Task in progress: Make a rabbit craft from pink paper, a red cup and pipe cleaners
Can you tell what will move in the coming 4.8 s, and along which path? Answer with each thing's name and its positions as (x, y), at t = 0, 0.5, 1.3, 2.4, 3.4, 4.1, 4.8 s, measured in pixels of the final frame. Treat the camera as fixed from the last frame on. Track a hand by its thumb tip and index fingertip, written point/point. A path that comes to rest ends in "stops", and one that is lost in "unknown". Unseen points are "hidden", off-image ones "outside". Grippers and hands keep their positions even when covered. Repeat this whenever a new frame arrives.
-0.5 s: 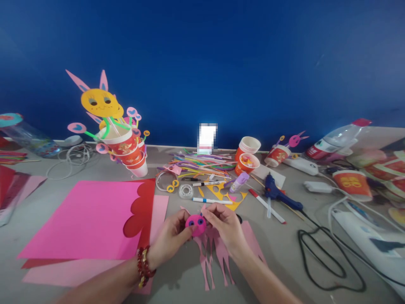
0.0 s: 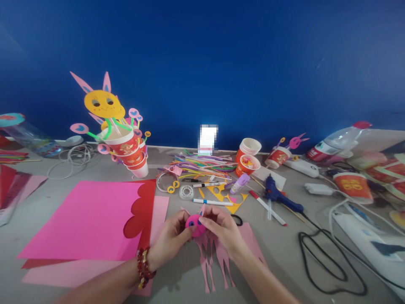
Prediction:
round pink paper rabbit face: (196, 225) (196, 226) (174, 200) (193, 223) (198, 230) (198, 229) (194, 222)
light pink paper rabbit ear: (202, 210) (203, 212) (176, 183) (201, 208) (200, 212) (199, 212) (194, 205)
light pink paper rabbit ear: (184, 209) (184, 209) (187, 213) (204, 212) (213, 224) (212, 223) (206, 211)
left hand: (197, 224)/(189, 229) (198, 224)/(190, 230) (174, 201)/(171, 207) (194, 223)/(189, 225) (198, 229)/(192, 233) (198, 227)/(192, 231) (195, 220)/(189, 224)
right hand: (199, 217)/(201, 221) (199, 217)/(202, 221) (193, 217)/(189, 213) (203, 205)/(203, 206) (201, 217)/(205, 217) (202, 213)/(204, 217) (196, 218)/(197, 213)

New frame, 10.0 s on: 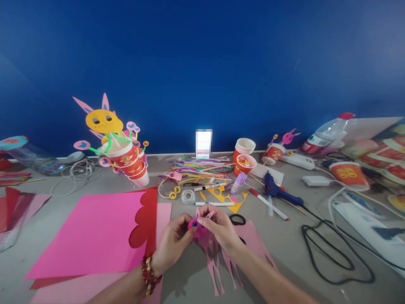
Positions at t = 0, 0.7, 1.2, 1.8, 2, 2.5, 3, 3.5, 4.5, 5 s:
round pink paper rabbit face: (198, 227) (193, 221) (192, 219) (195, 223) (195, 223) (195, 223) (191, 216) stops
light pink paper rabbit ear: (198, 213) (191, 206) (188, 204) (192, 208) (192, 208) (192, 207) (186, 202) stops
light pink paper rabbit ear: (209, 215) (204, 209) (201, 207) (206, 210) (205, 210) (205, 210) (198, 203) stops
left hand: (198, 225)/(194, 230) (195, 219)/(189, 225) (192, 218)/(189, 222) (195, 221)/(191, 226) (195, 220)/(191, 226) (196, 221)/(191, 225) (191, 215)/(188, 220) (190, 214)/(188, 219) (171, 205)/(175, 215) (177, 208)/(180, 219)
right hand: (198, 217)/(202, 220) (215, 195)/(217, 205) (203, 210)/(204, 214) (200, 213)/(205, 216) (201, 214)/(204, 217) (201, 214)/(205, 217) (205, 202)/(208, 216) (205, 203)/(211, 222) (196, 217)/(203, 226) (197, 216)/(204, 223)

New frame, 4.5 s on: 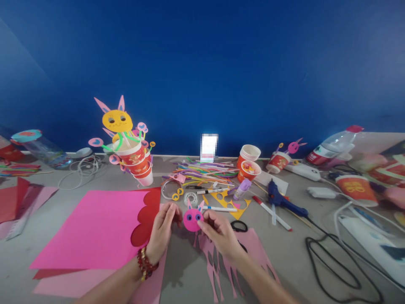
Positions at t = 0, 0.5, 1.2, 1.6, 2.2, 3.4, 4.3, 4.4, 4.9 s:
round pink paper rabbit face: (193, 220) (195, 219) (194, 216) (197, 219) (179, 224) (192, 217) (186, 231) stops
light pink paper rabbit ear: (189, 204) (190, 203) (191, 201) (193, 203) (184, 206) (188, 201) (191, 212) stops
light pink paper rabbit ear: (201, 206) (202, 204) (202, 203) (205, 206) (174, 206) (196, 203) (184, 216) stops
blue hot glue gun: (280, 199) (280, 199) (280, 199) (280, 199) (280, 199) (280, 199) (279, 198) (278, 198) (297, 194)
left hand: (175, 206)/(178, 216) (181, 209)/(183, 220) (186, 214)/(187, 220) (189, 215)/(189, 223) (186, 218)/(187, 227) (185, 212)/(187, 222) (189, 220)/(194, 232) stops
right hand: (199, 220)/(205, 229) (200, 219)/(206, 227) (203, 216)/(206, 228) (201, 219)/(201, 225) (204, 220)/(202, 228) (202, 221)/(202, 228) (290, 209)/(283, 197) (288, 207)/(283, 197) (295, 201)/(299, 195)

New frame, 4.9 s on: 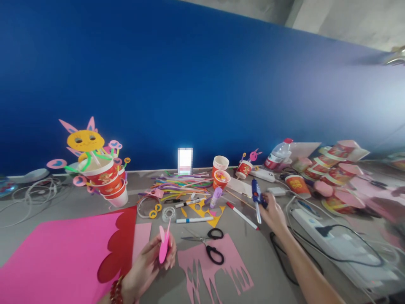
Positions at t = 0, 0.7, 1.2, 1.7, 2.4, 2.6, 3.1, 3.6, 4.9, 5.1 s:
round pink paper rabbit face: (164, 250) (157, 246) (158, 245) (159, 247) (159, 246) (159, 247) stops
light pink paper rabbit ear: (162, 233) (154, 227) (155, 228) (157, 228) (156, 229) (156, 229) (156, 228) (153, 227) stops
blue hot glue gun: (258, 195) (187, 249) (190, 246) stops
left hand: (167, 235)/(171, 248) (166, 237)/(169, 245) (167, 236)/(165, 255) (168, 237)/(168, 252) (169, 239)/(169, 254) (169, 239)/(168, 255) (168, 235)/(167, 251) stops
right hand: (258, 202)/(261, 196) (190, 255)/(188, 256) (190, 252)/(191, 256) (192, 253)/(192, 255) (192, 255)/(195, 257) (191, 255)/(193, 258) (194, 251)/(196, 253) (192, 253)/(195, 253) stops

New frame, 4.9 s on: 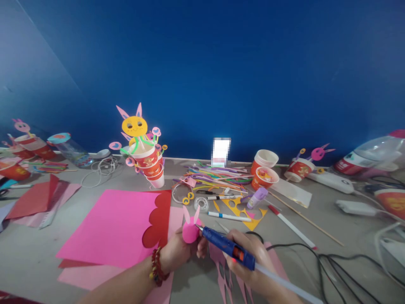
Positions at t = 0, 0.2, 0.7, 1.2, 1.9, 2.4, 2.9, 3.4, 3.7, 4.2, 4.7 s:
blue hot glue gun: (227, 247) (227, 246) (227, 246) (226, 248) (225, 252) (266, 240) (328, 219) (304, 208) (302, 207) stops
right hand: (228, 254)/(232, 255) (227, 252)/(232, 254) (226, 252)/(231, 254) (227, 255)/(231, 256) (227, 259)/(231, 260) (251, 241)/(249, 235) (320, 224)/(326, 222) (312, 217)/(310, 207) (314, 216)/(307, 205) (315, 216)/(304, 203) (313, 217)/(301, 204)

